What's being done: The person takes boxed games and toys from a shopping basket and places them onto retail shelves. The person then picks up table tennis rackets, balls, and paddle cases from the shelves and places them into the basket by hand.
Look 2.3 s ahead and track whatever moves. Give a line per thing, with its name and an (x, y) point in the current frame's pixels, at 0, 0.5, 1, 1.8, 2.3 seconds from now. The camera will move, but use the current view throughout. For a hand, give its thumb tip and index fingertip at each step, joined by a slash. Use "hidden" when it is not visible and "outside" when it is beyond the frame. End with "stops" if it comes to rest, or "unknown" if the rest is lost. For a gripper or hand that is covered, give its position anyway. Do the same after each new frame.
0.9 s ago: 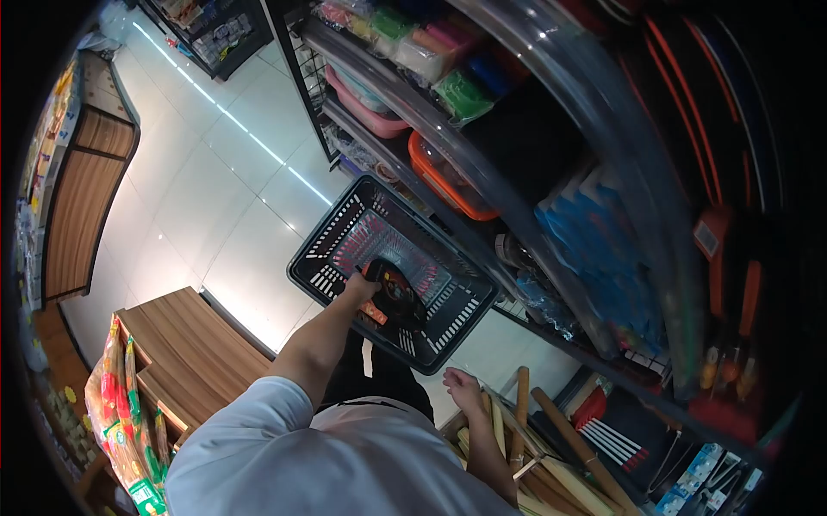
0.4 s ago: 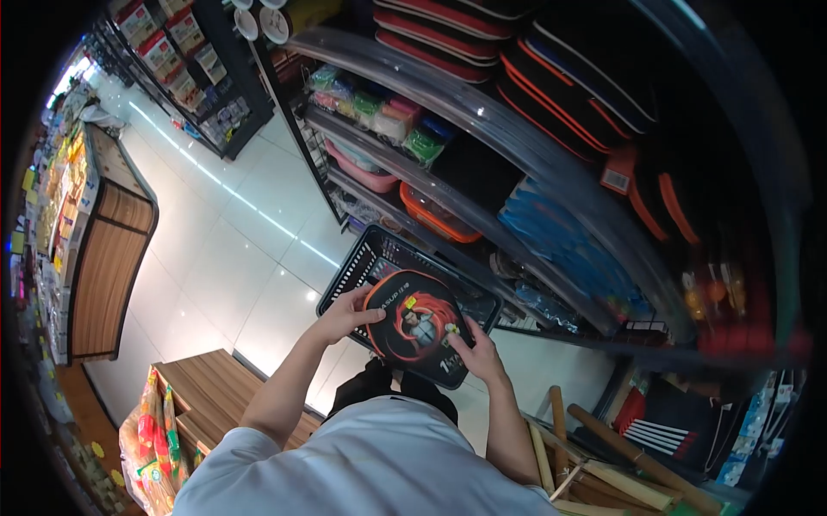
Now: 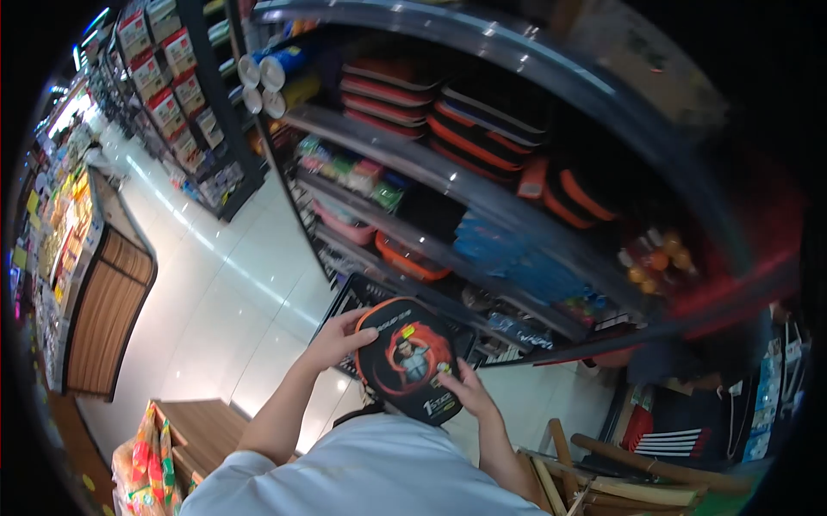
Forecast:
black and orange table tennis paddle case: (410, 360) (484, 368) (626, 292) (637, 199) (637, 192)
left hand: (375, 333)/(376, 313) (424, 331)/(419, 284) (560, 401)/(577, 311) (618, 214)/(608, 153) (624, 196)/(620, 154)
right hand: (439, 376)/(440, 359) (519, 405)/(522, 359) (648, 323)/(639, 294) (615, 283)/(606, 264) (513, 394)/(508, 388)

